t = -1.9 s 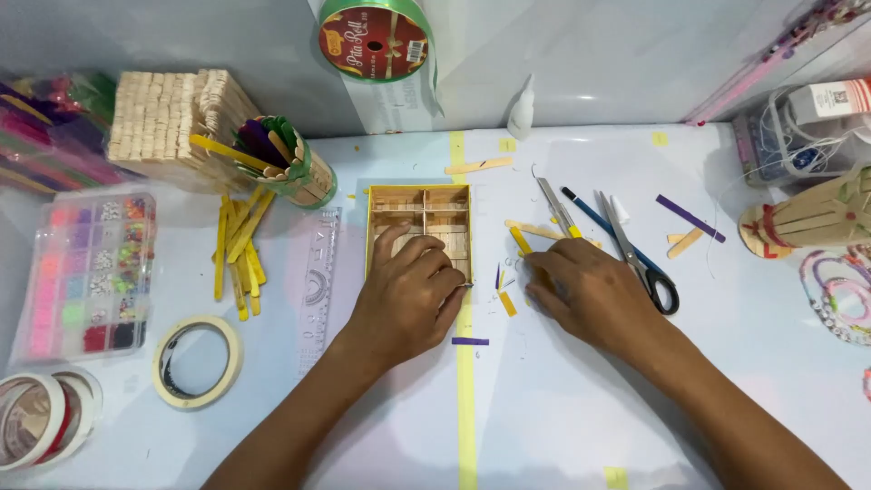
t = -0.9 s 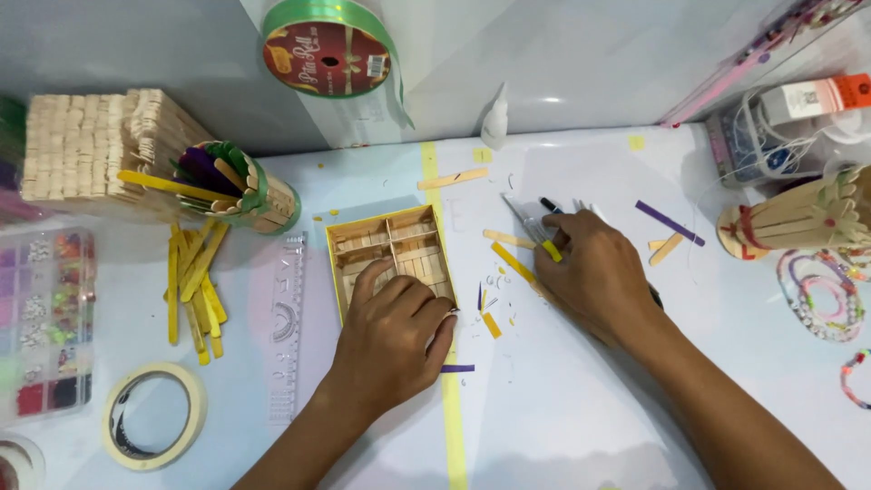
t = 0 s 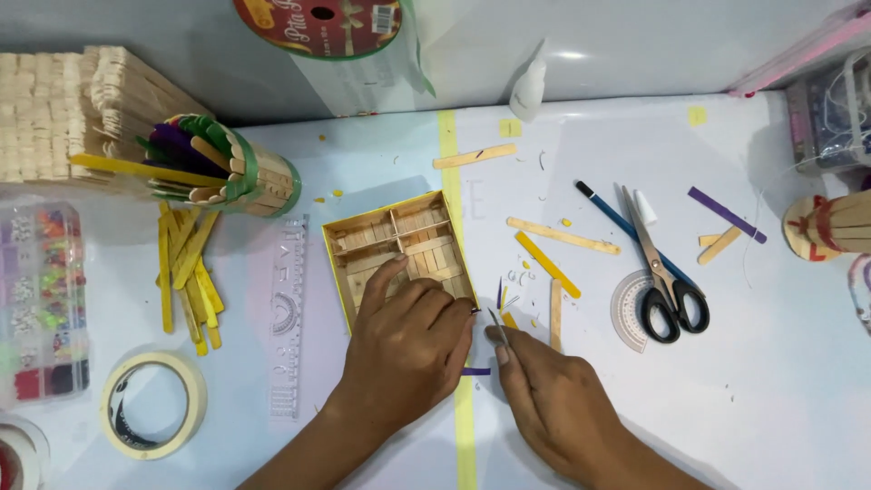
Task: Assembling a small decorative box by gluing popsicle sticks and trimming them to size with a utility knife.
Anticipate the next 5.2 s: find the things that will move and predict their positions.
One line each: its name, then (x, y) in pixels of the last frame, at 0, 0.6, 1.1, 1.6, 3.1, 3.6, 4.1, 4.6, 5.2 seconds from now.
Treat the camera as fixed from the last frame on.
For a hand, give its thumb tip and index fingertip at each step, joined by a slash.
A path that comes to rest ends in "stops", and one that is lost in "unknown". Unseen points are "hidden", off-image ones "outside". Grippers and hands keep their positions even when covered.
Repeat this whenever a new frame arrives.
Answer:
yellow utility knife: (521, 370) (514, 378) stops
right hand: (503, 358)/(488, 333) (498, 358)/(495, 321) stops

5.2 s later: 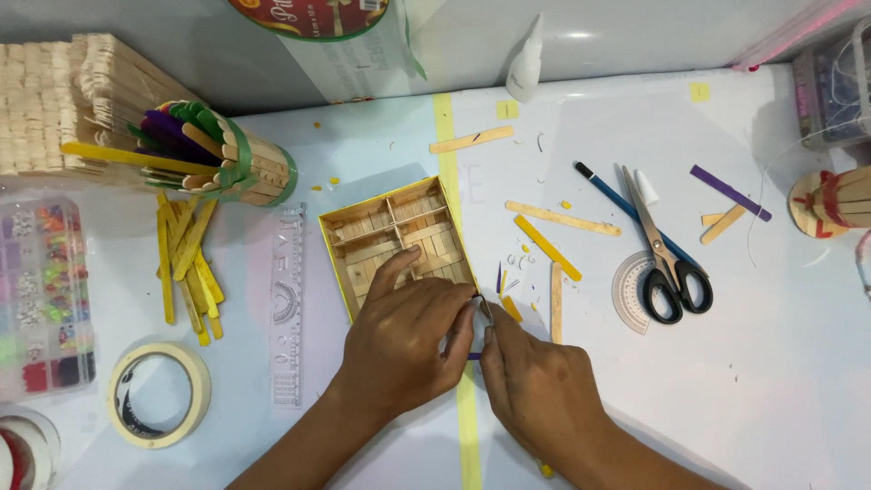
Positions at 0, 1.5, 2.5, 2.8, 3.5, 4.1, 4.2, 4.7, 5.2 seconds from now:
left hand: (464, 304)/(470, 300) (463, 297)/(467, 308) (471, 307)/(474, 326) (475, 307)/(480, 319) (468, 306)/(474, 316) (466, 305)/(466, 317) (468, 304)/(467, 317) (471, 300)/(471, 311) (477, 298)/(475, 309)
right hand: (492, 340)/(490, 304) (488, 337)/(489, 302) (482, 333)/(489, 331) (482, 331)/(490, 334) (475, 333)/(487, 318) (489, 345)/(495, 347) (486, 345)/(496, 353) (490, 343)/(494, 345) (488, 342)/(498, 330)

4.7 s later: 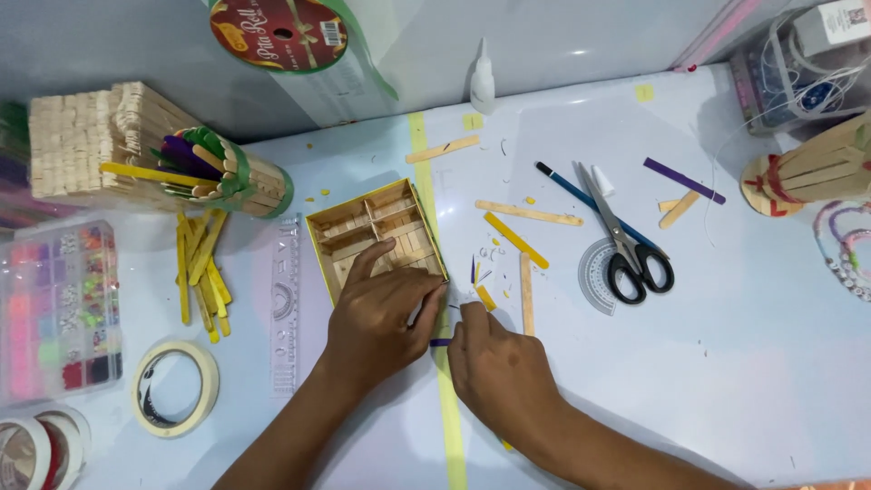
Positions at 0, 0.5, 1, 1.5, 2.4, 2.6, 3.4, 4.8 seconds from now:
decorated popsicle-stick box: (377, 246) (381, 243) (380, 248) (376, 251) (349, 277) stops
yellow utility knife: (478, 357) (486, 351) (486, 340) (494, 338) (502, 324) stops
left hand: (436, 283)/(436, 292) (441, 280)/(439, 288) (442, 303)/(409, 182) (444, 295)/(416, 159) (427, 287)/(295, 265) (423, 285)/(295, 267) (439, 296)/(298, 271) (441, 302)/(288, 276)
right hand: (465, 329)/(469, 330) (463, 328)/(473, 317) (469, 324)/(481, 309) (475, 318)/(482, 300) (464, 333)/(454, 296) stops

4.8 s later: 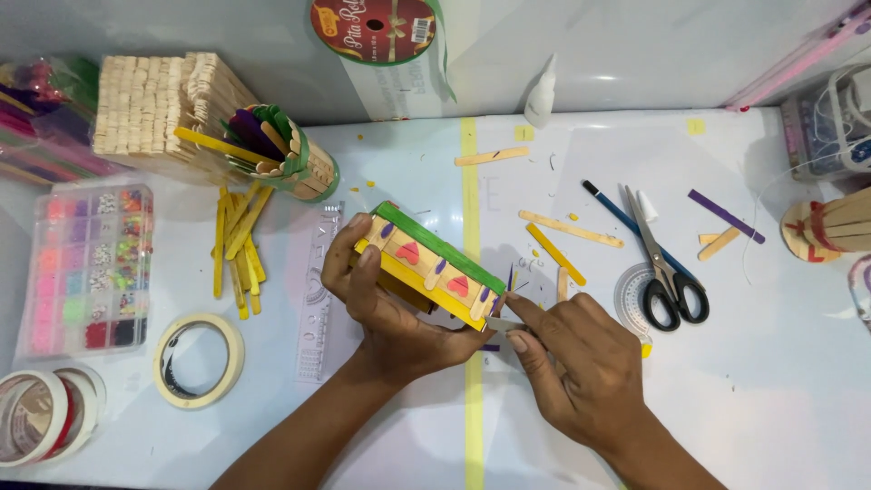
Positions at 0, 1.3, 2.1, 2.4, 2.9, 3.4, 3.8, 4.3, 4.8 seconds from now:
decorated popsicle-stick box: (422, 269) (423, 270) (424, 271) (425, 271) (420, 278) (414, 280) (417, 272) (386, 244) (394, 250)
yellow utility knife: (561, 336) (563, 332) (565, 333) (566, 330) (563, 338) (565, 340) (573, 346) (571, 320) (546, 306)
left hand: (501, 304)/(373, 259) (500, 305)/(377, 262) (503, 309)/(378, 262) (501, 312)/(379, 264) (498, 311)/(350, 266) (493, 317)/(349, 283) (488, 297)/(370, 271) (459, 289)/(335, 264) (469, 272)/(318, 236)
right hand: (516, 335)/(512, 299) (518, 327)/(514, 295) (516, 328)/(515, 296) (518, 324)/(518, 290) (519, 346)/(512, 303) (529, 342)/(517, 300) (531, 339)/(515, 278) (540, 309)/(512, 285) (499, 311)/(505, 289)

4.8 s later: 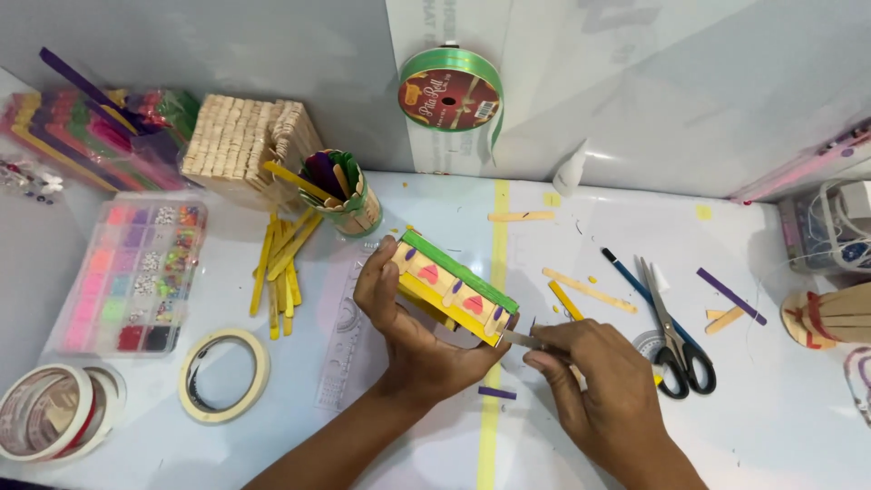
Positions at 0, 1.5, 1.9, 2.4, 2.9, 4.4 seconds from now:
decorated popsicle-stick box: (448, 290) (420, 289) (443, 290) (456, 297) stops
yellow utility knife: (574, 357) (600, 356) (593, 358) stops
left hand: (506, 317)/(393, 269) (453, 283)/(353, 209) (514, 326)/(386, 252) (521, 329)/(402, 272) stops
right hand: (530, 356)/(537, 337) (561, 349)/(572, 318) (550, 360)/(553, 346) (534, 362)/(539, 351) (534, 362)/(540, 354) (536, 353)/(542, 347)

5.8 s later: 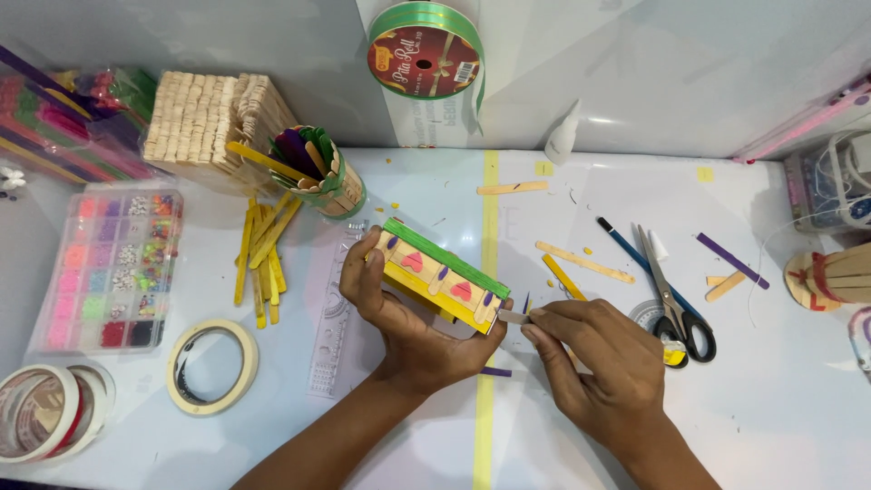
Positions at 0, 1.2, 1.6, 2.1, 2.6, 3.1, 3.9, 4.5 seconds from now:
left hand: (501, 305)/(377, 258) (504, 298)/(381, 259) (500, 294)/(382, 258) (507, 300)/(382, 259) (506, 301)/(381, 257) (506, 301)/(381, 257) (505, 299)/(385, 259) (488, 293)/(404, 281)
right hand: (529, 324)/(536, 321) (527, 319)/(538, 314) (528, 316)/(540, 318) (543, 323)/(544, 319) (537, 320)/(538, 318) (536, 320)/(540, 318) (549, 320)/(547, 311) (544, 321)/(538, 299)

